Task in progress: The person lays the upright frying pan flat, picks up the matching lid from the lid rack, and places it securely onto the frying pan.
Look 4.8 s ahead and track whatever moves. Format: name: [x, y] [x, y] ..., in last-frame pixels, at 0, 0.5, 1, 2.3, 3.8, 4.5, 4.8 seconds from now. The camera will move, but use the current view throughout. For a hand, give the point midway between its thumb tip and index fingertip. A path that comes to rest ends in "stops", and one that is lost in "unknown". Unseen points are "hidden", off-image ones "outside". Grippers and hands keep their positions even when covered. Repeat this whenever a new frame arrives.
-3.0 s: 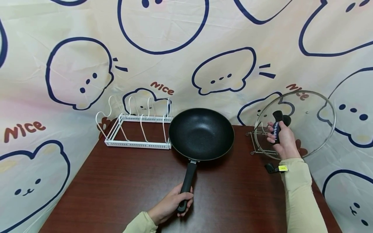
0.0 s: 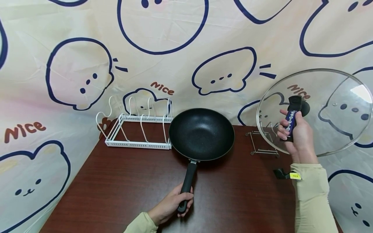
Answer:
glass pan lid with black handle: [313, 113] [306, 113] [294, 114] [267, 117] [240, 123] [230, 124] [226, 124]
right hand: [285, 110] [280, 110] [272, 111] [254, 112] [232, 115] [223, 116] [219, 117]

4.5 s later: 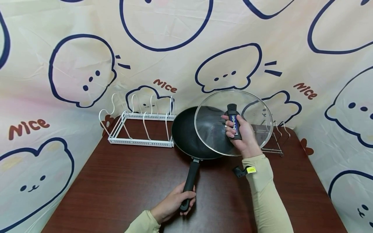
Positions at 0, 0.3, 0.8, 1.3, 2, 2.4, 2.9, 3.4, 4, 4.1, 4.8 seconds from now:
glass pan lid with black handle: [234, 122] [229, 123] [223, 124] [217, 125] [212, 128] [210, 129] [208, 129] stops
right hand: [226, 115] [222, 115] [217, 116] [212, 118] [207, 119] [206, 120] [203, 121] stops

